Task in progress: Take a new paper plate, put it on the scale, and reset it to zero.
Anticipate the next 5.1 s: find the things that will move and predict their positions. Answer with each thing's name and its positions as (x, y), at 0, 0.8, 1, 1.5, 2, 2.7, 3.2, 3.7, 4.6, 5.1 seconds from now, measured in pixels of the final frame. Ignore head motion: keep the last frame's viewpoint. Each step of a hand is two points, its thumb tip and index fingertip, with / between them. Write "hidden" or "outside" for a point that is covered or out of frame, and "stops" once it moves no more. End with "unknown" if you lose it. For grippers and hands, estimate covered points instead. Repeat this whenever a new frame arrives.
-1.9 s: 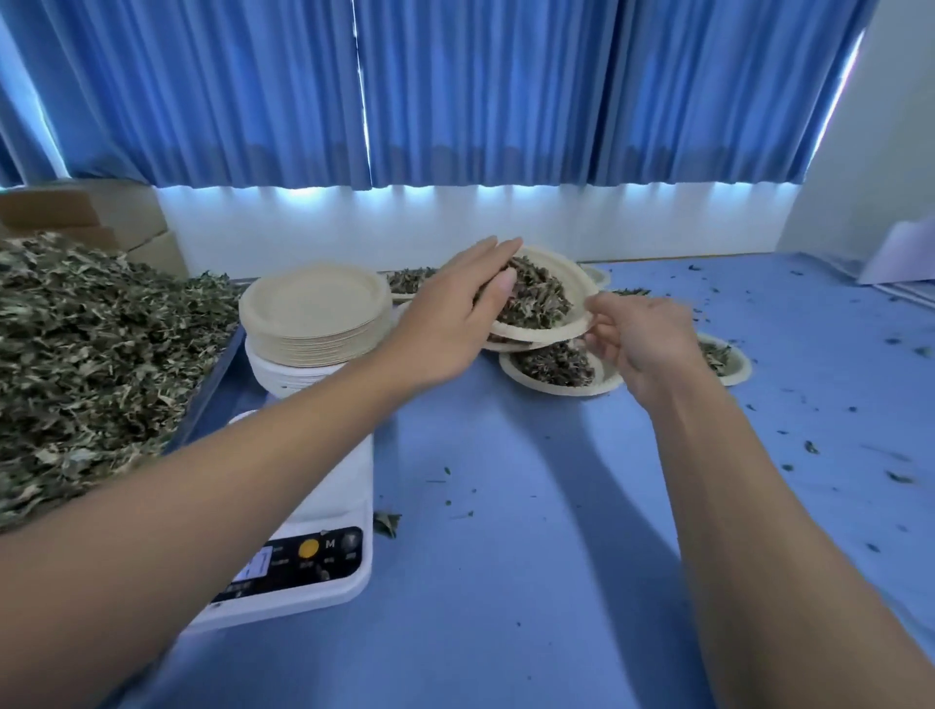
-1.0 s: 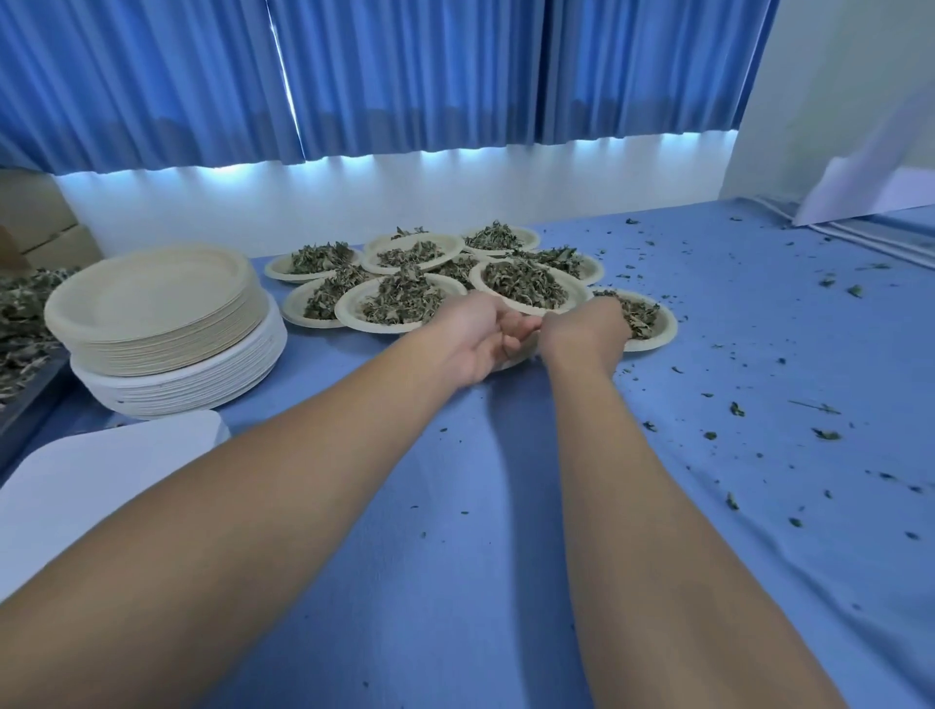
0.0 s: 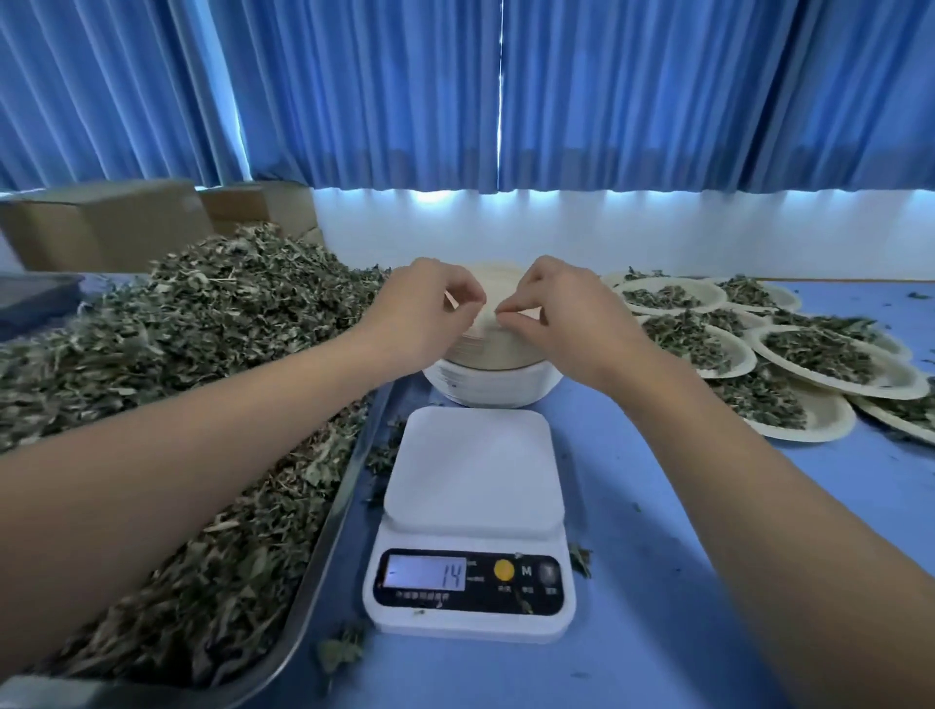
beige paper plate: (494, 297) (488, 299) (488, 298) (491, 291) (489, 289) (488, 292) (490, 296) (490, 296) (470, 450) (480, 442)
left hand: (474, 305)/(484, 309) (469, 330)/(481, 324) (470, 328)/(472, 334) (463, 301)/(472, 301) (458, 296)/(471, 298) (478, 305)/(481, 307) (476, 325)/(483, 329) (478, 325)/(480, 330) (434, 519)/(442, 501) (329, 488)/(357, 424)
right hand: (499, 314)/(494, 320) (500, 329)/(505, 344) (502, 325)/(503, 343) (499, 306)/(498, 315) (501, 301)/(499, 316) (514, 300)/(518, 307) (503, 322)/(517, 335) (511, 327)/(522, 333) (548, 523)/(503, 488) (583, 403)/(592, 436)

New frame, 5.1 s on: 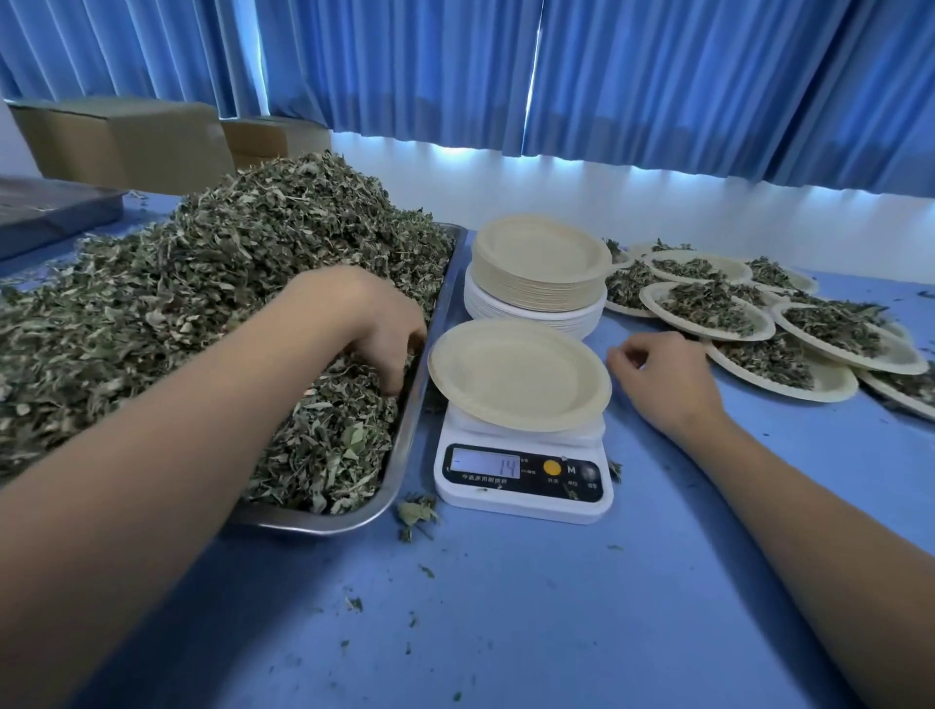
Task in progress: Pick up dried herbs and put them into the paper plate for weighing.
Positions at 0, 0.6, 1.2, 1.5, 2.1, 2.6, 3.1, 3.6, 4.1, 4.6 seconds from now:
handful of dried herbs: hidden hidden (389, 277) (386, 286) (518, 341) (535, 379) stops
pinch of dried herbs: hidden hidden hidden hidden hidden hidden hidden (391, 310) (464, 289) (491, 353)
left hand: (391, 395)/(411, 347) (377, 346)/(412, 293) (370, 296)/(398, 277) (368, 307)/(398, 257) (521, 353)/(528, 322) (379, 376)/(389, 333) (371, 357)/(387, 336) (379, 331)/(395, 307) (466, 295)/(473, 266) (419, 318)/(425, 304)

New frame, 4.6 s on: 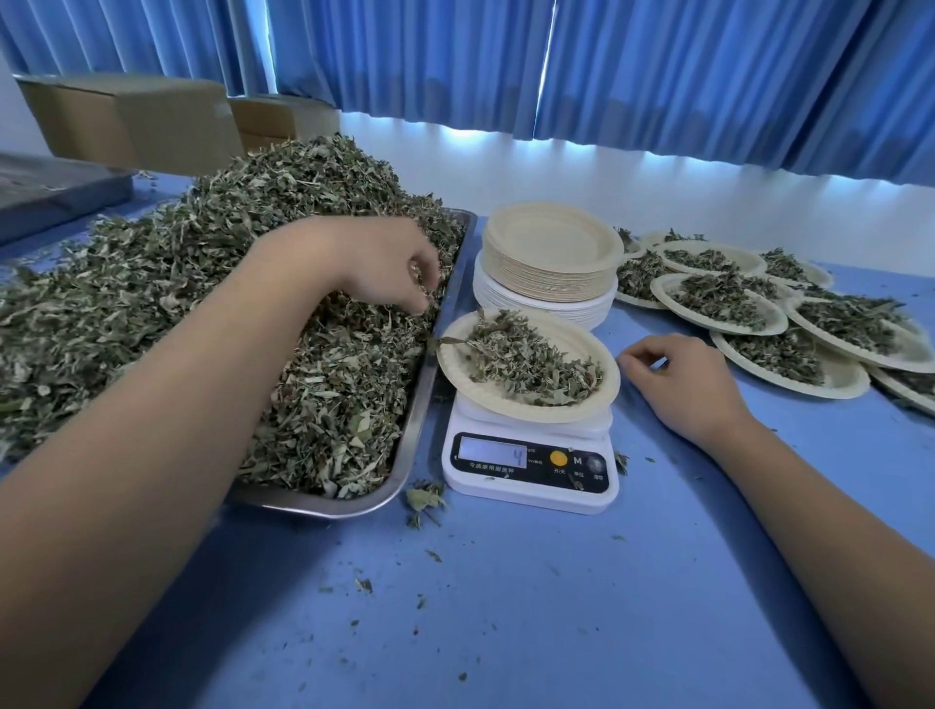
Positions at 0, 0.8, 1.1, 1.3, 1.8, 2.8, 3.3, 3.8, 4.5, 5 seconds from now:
pinch of dried herbs: hidden hidden hidden (404, 314) (427, 281) (487, 341) hidden hidden hidden hidden
pinch of dried herbs: hidden hidden hidden hidden hidden hidden hidden hidden (398, 289) (518, 276)
left hand: (429, 306)/(435, 292) (390, 367)/(396, 345) (384, 376)/(389, 358) (395, 336)/(406, 320) (429, 296)/(432, 276) (371, 370)/(385, 354) (403, 334)/(413, 304) (409, 322)/(409, 300) (401, 297)/(393, 282) (504, 292)/(517, 267)

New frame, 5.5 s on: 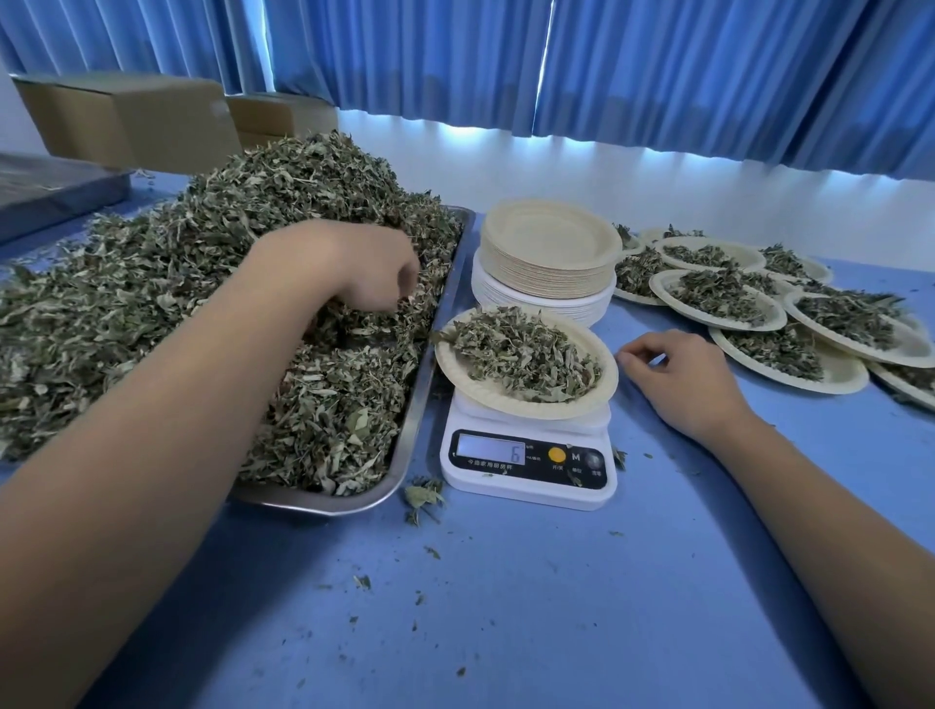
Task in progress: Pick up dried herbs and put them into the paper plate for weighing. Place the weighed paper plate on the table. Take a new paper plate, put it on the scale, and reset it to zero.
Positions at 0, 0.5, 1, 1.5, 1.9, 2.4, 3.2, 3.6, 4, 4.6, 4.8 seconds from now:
beige paper plate: (526, 363) (526, 363) (526, 363) (550, 355) (656, 319) (864, 370) outside (752, 325) stops
left hand: (393, 302)/(413, 294) (403, 330)/(405, 345) (462, 297)/(439, 316) (503, 305)/(470, 324) (602, 283)/(596, 302) (778, 341)/(776, 347) outside outside (814, 313)/(823, 324) (521, 233)/(528, 229) (535, 249)/(542, 244)
right hand: (625, 354)/(618, 360) (630, 352)/(619, 358) (626, 328)/(617, 332) (615, 352)/(611, 329) (727, 317)/(725, 300) outside outside outside (833, 329)/(848, 349) (567, 259)/(556, 261) (569, 260)/(561, 268)

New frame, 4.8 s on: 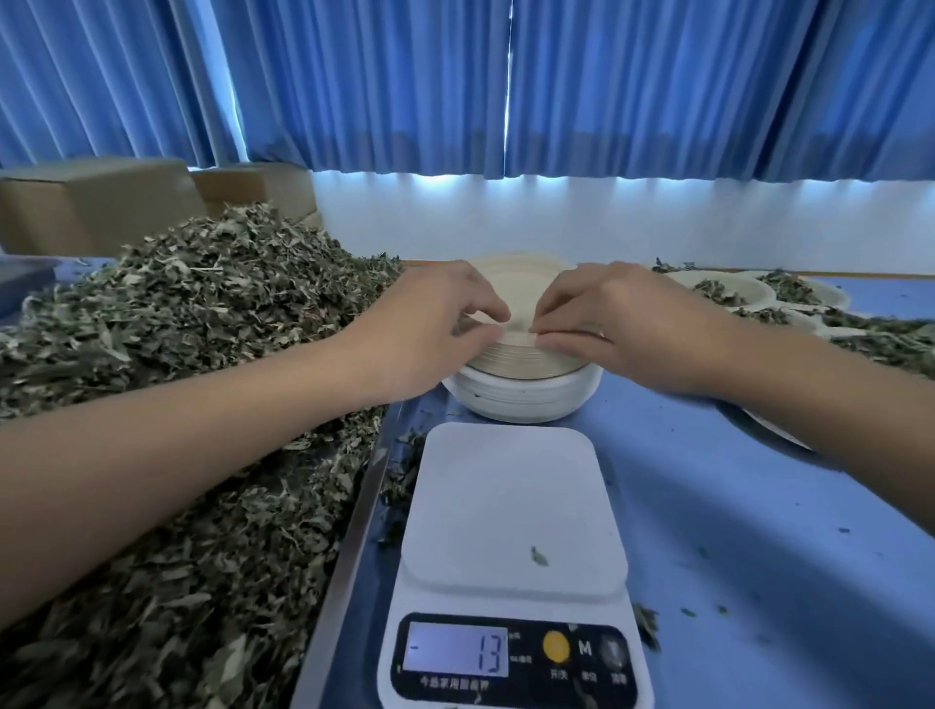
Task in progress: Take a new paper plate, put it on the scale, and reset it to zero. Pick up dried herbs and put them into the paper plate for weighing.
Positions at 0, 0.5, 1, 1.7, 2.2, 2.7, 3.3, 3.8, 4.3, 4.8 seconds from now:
beige paper plate: (520, 297) (521, 294) (524, 282) (517, 318) (503, 505) (514, 479) stops
handful of dried herbs: hidden hidden hidden hidden hidden hidden hidden (334, 415) (377, 365) (535, 453)
left hand: (498, 325)/(508, 316) (516, 335)/(523, 329) (514, 307)/(519, 306) (486, 374)/(499, 367) (407, 526)/(437, 479) (334, 501)/(289, 558) (351, 485)/(359, 451) (317, 446)/(346, 385) (364, 382)/(372, 321) (524, 467)/(551, 411)
right hand: (543, 333)/(536, 341) (540, 328)/(533, 333) (548, 298)/(557, 306) (587, 360)/(574, 358) (615, 534)/(578, 485) (675, 430)/(661, 453) (676, 434)/(653, 446) (649, 452)/(634, 447) (646, 453)/(632, 447) (602, 413)/(583, 419)

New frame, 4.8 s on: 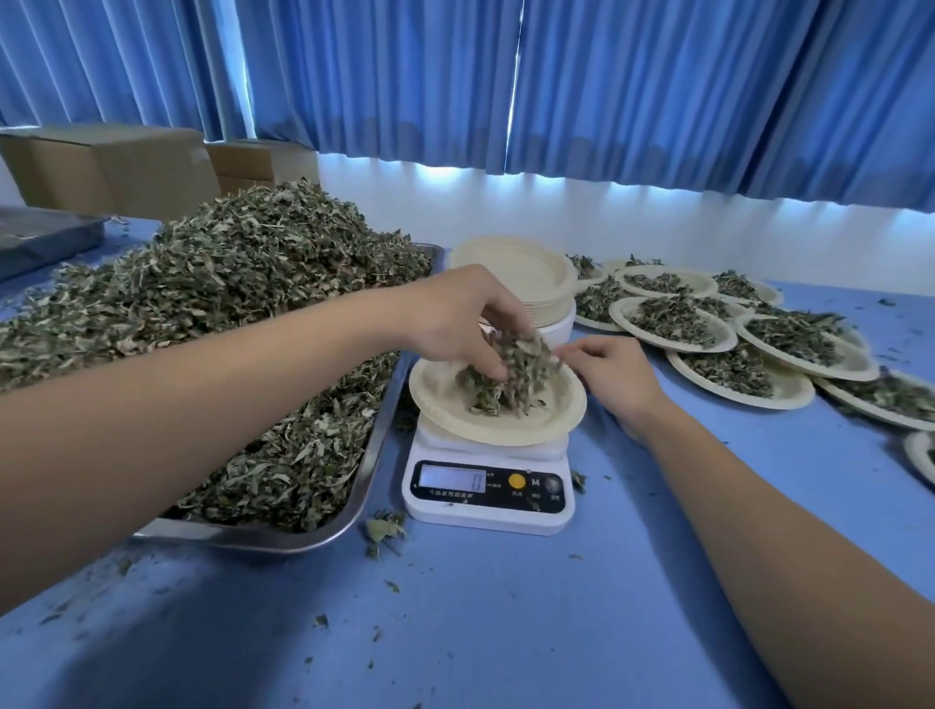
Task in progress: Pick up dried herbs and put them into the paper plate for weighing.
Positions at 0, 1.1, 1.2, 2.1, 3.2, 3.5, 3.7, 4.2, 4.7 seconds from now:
handful of dried herbs: (514, 371) (519, 384) (519, 384) (519, 384) (519, 384) (519, 384) (519, 384) (519, 384) (535, 392)
handful of dried herbs: hidden hidden hidden (382, 333) (466, 370) (466, 370) (466, 370) (466, 370) (474, 381)
left hand: (506, 374)/(527, 341) (356, 415)/(362, 386) (362, 407)/(364, 381) (375, 347)/(387, 324) (366, 409)/(387, 365) (359, 406)/(372, 392) (391, 351)/(396, 346) (441, 338)/(407, 359) (464, 355)/(413, 366)
right hand: (567, 358)/(552, 361) (571, 381)/(542, 375) (569, 382)/(537, 375) (562, 377)/(540, 374) (565, 379)/(544, 375) (566, 379)/(544, 373) (566, 379)/(544, 373) (573, 349)/(584, 395) (573, 381)/(572, 395)

